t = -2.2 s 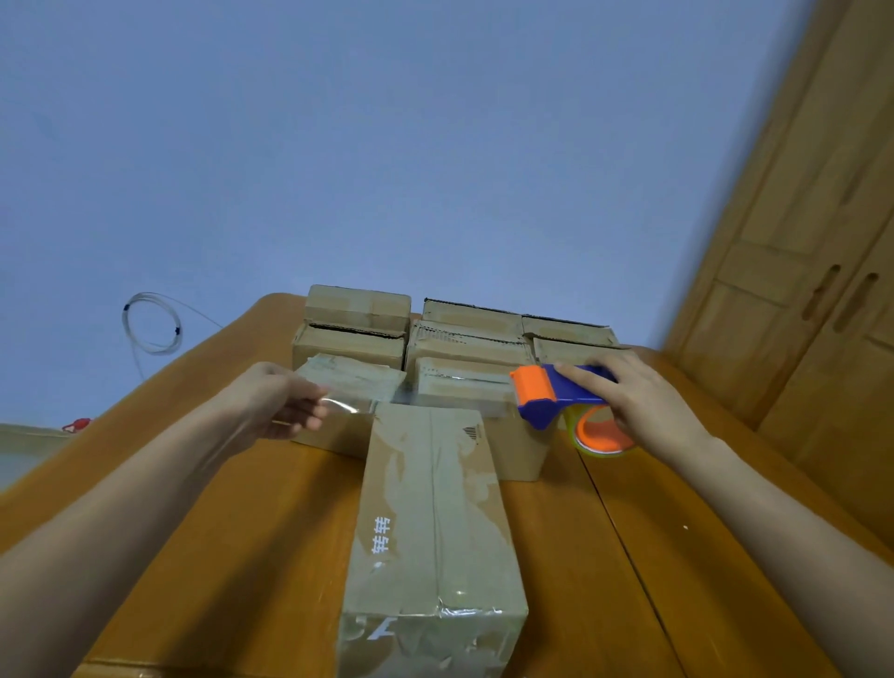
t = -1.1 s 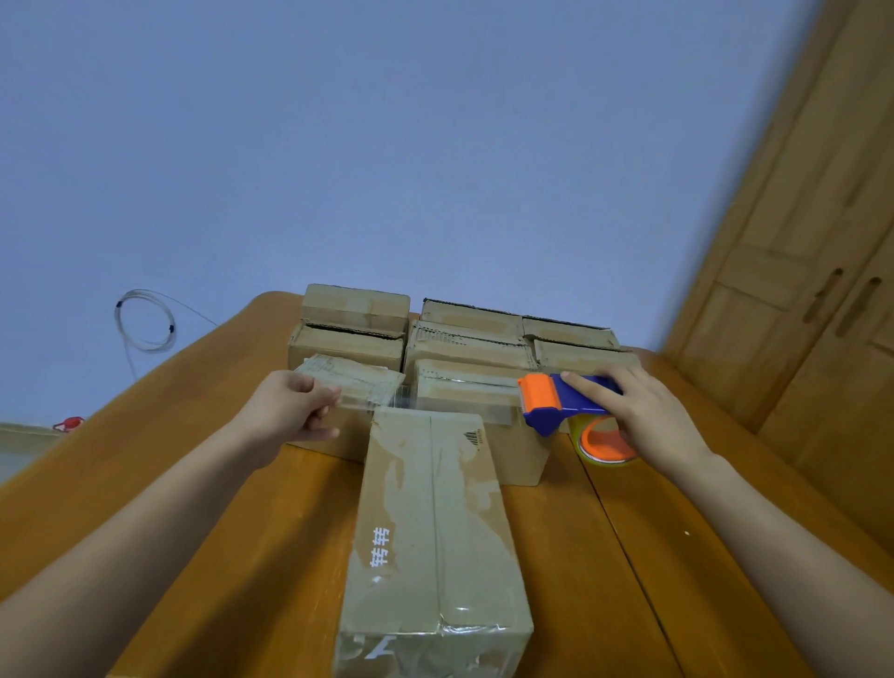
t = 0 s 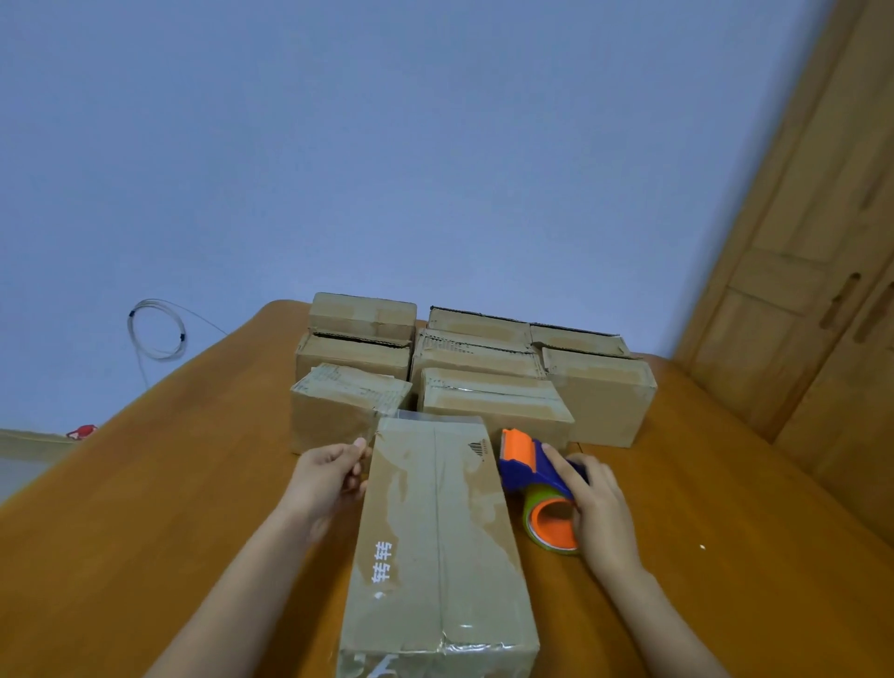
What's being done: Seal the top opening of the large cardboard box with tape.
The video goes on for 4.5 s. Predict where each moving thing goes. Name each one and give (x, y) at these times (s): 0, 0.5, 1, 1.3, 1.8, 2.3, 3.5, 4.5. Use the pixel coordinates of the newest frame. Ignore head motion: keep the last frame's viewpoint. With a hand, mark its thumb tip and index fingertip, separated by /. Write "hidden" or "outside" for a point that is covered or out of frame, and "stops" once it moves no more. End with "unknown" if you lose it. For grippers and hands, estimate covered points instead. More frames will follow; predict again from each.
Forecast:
large cardboard box with white ZHUAN lettering: (437, 556) (457, 554) (461, 572) (465, 574) (383, 573) (357, 542) (335, 521) (342, 548)
blue and orange tape dispenser: (542, 486) (540, 485) (545, 490) (552, 494) (580, 538) (555, 595) (529, 615) (615, 594)
left hand: (362, 443)/(366, 472) (380, 446)/(383, 478) (368, 408)/(388, 426) (526, 449)/(473, 405) (475, 513)/(478, 433) (473, 466)/(458, 438) (484, 460)/(445, 387) (426, 580)/(463, 452)
right hand: (564, 513)/(551, 445) (574, 521)/(554, 452) (569, 518)/(555, 453) (562, 523)/(553, 453) (577, 583)/(574, 479) (529, 618)/(537, 498) (508, 522)/(457, 516) (588, 515)/(574, 477)

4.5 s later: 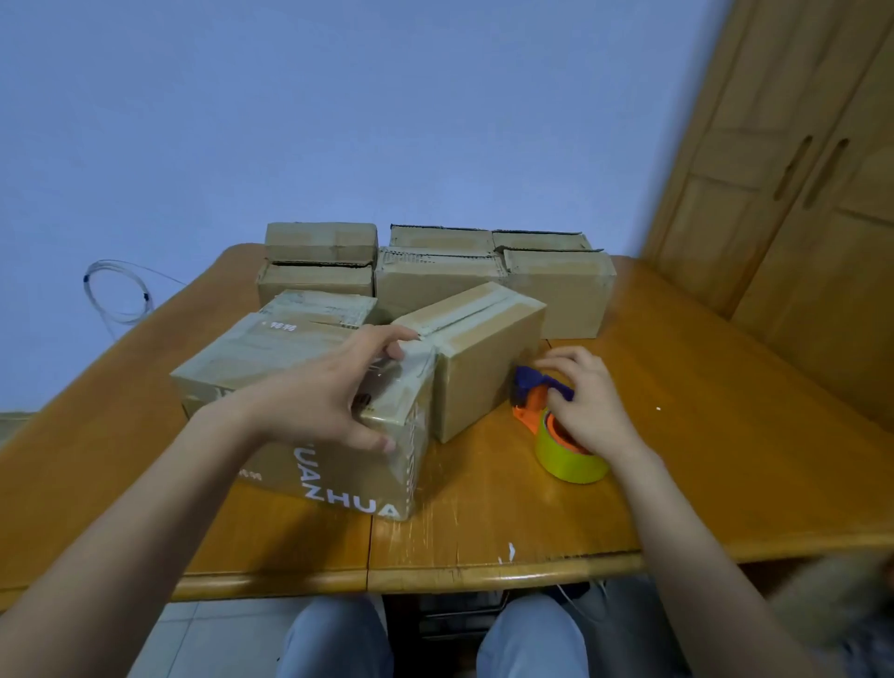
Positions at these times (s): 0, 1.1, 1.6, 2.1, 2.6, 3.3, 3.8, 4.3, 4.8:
large cardboard box with white ZHUAN lettering: (307, 417) (304, 415) (262, 422) stops
plain taped cardboard box: (472, 352) (492, 336) (526, 335) stops
left hand: (398, 446)/(419, 335) (418, 335)/(403, 341) (385, 333)/(369, 340) (383, 336)/(364, 346) (384, 337)/(368, 339) (384, 336)/(369, 336) (385, 337)/(367, 340) (385, 336)/(371, 337) (386, 338)/(372, 334)
right hand: (549, 388)/(535, 357) (460, 335)/(461, 296) (484, 333)/(492, 298) (479, 333)/(477, 287) (463, 350)/(468, 337) (443, 329)/(403, 297) (410, 328)/(397, 319) (395, 320)/(396, 290) (393, 351)/(394, 353)

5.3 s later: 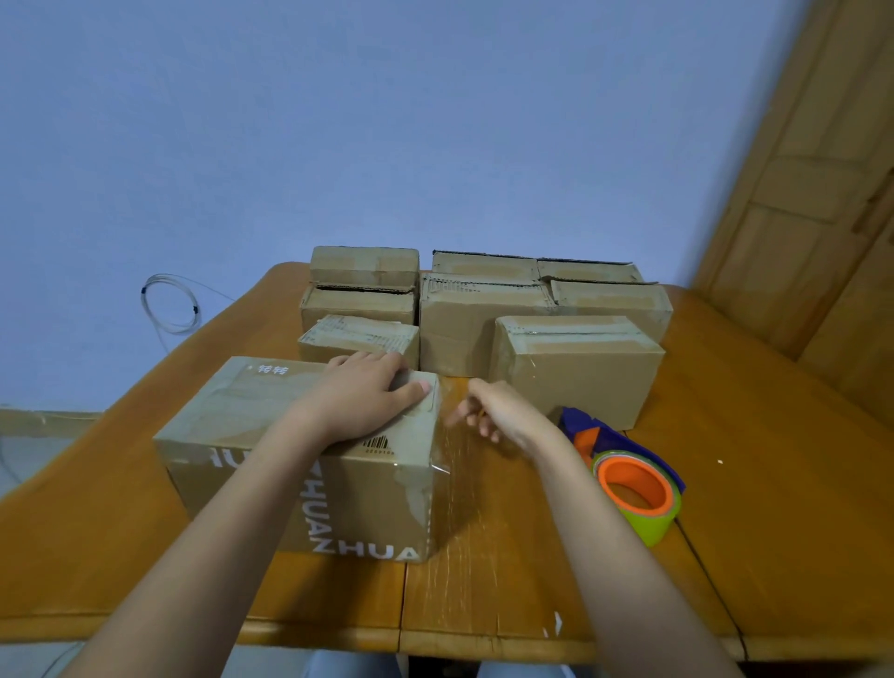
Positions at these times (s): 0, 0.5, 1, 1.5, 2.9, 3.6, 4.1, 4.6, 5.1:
large cardboard box with white ZHUAN lettering: (302, 459) (306, 460) (323, 454) (329, 452) (336, 453) stops
left hand: (428, 376)/(407, 381) (429, 375)/(404, 379) (447, 370)/(421, 371) (453, 370)/(428, 370) (457, 372)/(433, 376) stops
right hand: (468, 389)/(445, 418) (461, 394)/(434, 394) (469, 387)/(453, 399) (467, 390)/(454, 399) (467, 420)/(467, 390) (501, 413)/(501, 400) (477, 475)/(459, 417) (495, 441)/(492, 381) (465, 482)/(465, 404)

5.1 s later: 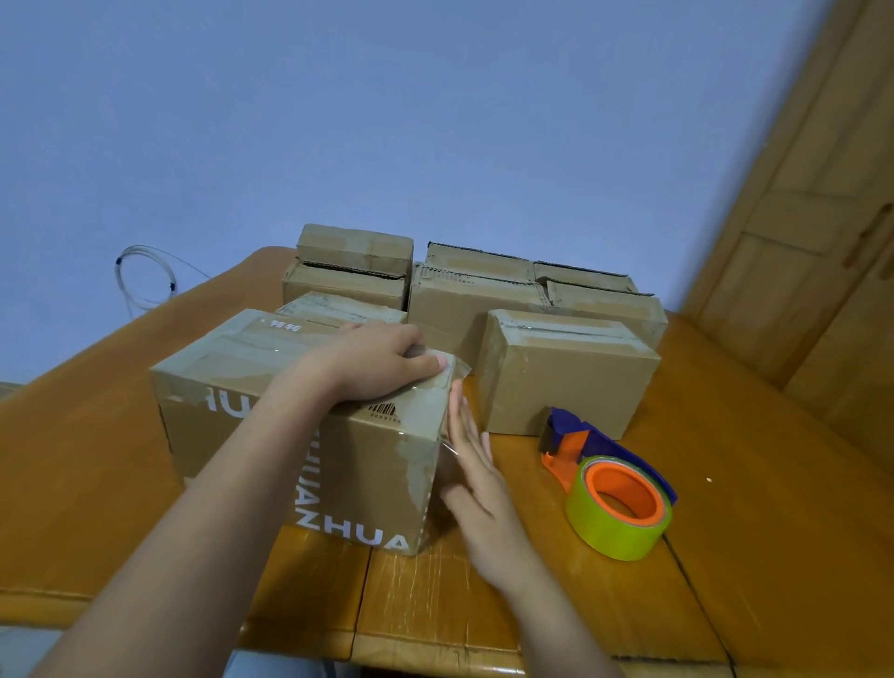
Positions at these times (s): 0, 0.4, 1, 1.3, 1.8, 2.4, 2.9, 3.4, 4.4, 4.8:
large cardboard box with white ZHUAN lettering: (304, 429) (310, 431) (302, 431) (303, 432) (310, 430) (315, 425) (316, 425) (319, 425) (387, 437) (387, 437)
left hand: (447, 352)/(423, 358) (446, 351)/(424, 353) (447, 352)/(425, 355) (447, 352)/(420, 357) (446, 353)/(425, 351) (446, 353)/(420, 350) (447, 351)/(420, 347) (407, 336)/(421, 318) (329, 268)/(349, 269) (336, 339)/(372, 307)
right hand: (443, 472)/(451, 385) (483, 385)/(493, 348) (459, 370)/(454, 374) (461, 386)/(445, 373) (478, 438)/(455, 412) (433, 443)/(437, 457) (424, 463)/(475, 367) (434, 390)/(450, 322) (515, 333)/(508, 294) (553, 375)/(541, 313)

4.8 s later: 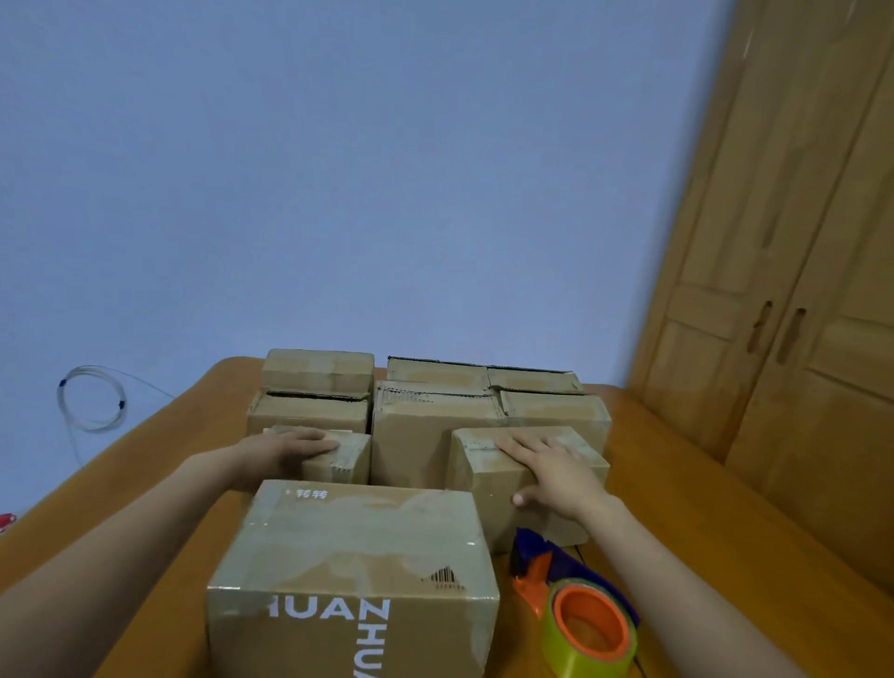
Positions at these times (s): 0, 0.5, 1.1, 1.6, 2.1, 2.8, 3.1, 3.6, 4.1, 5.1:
large cardboard box with white ZHUAN lettering: (355, 584) (355, 584) (356, 591) (452, 555) (403, 551) (407, 547) (400, 548) (399, 549) (398, 548) (424, 539)
blue and orange tape dispenser: (578, 608) (578, 608) (578, 608) (578, 608) (578, 608) (577, 602) (599, 602) (594, 591) (603, 593) (625, 600)
plain taped cardboard box: (528, 482) (589, 485) stops
small taped cardboard box with label: (307, 459) (283, 462) (274, 475) stops
left hand: (302, 479)/(336, 439) (286, 463)/(316, 430) (335, 465)/(339, 425) (398, 573)/(428, 487) (357, 545)/(388, 491) (441, 572)/(449, 474) (425, 571)/(442, 476) (425, 570)/(444, 478) (424, 563)/(443, 473) (456, 536)/(463, 460)
right hand: (514, 494)/(497, 432) (534, 481)/(536, 414) outside/(391, 553) (521, 571)/(479, 494) (467, 561)/(435, 499) (512, 621)/(527, 615) (540, 635)/(550, 623) (560, 635)/(563, 560) (561, 622)/(558, 621) (626, 588)/(622, 577)

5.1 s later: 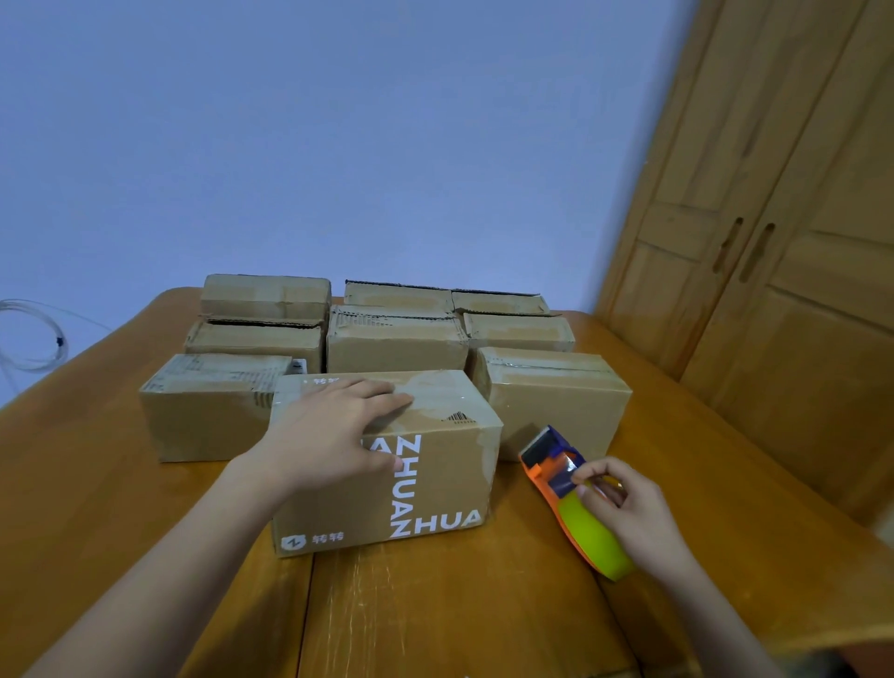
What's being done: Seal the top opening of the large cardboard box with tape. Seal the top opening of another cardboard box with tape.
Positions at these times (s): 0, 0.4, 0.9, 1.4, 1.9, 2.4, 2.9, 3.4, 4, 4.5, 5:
large cardboard box with white ZHUAN lettering: (383, 459) (379, 452) (383, 450) (385, 449) (383, 450) (400, 438) (399, 413) (406, 417) stops
blue and orange tape dispenser: (576, 503) (574, 501) (568, 513) (583, 508) (586, 514) (612, 500) (612, 500) (612, 500) hidden hidden hidden
cardboard box with torn corrugated top: (397, 343) (397, 343) (397, 343) (397, 343) (397, 343) (397, 343) (397, 343) (397, 343) (384, 315) (401, 321) (399, 323)
left hand: (409, 453)/(417, 380) (408, 445)/(416, 375) (403, 443)/(414, 371) (404, 446)/(418, 375) (347, 463)/(346, 357) (364, 445)/(367, 374) (369, 412)/(369, 351) (374, 414)/(367, 354) (373, 317)/(360, 313) (398, 348)/(399, 311) (386, 348)/(394, 309)
right hand: (578, 493)/(574, 483) (573, 491)/(571, 483) (532, 518)/(537, 487) (554, 516)/(559, 475) (531, 452)/(530, 431) (431, 443)/(432, 388) (428, 405)/(424, 357) (405, 359)/(437, 378) (413, 320)/(425, 329) (409, 351)/(390, 307) (414, 348)/(399, 308)

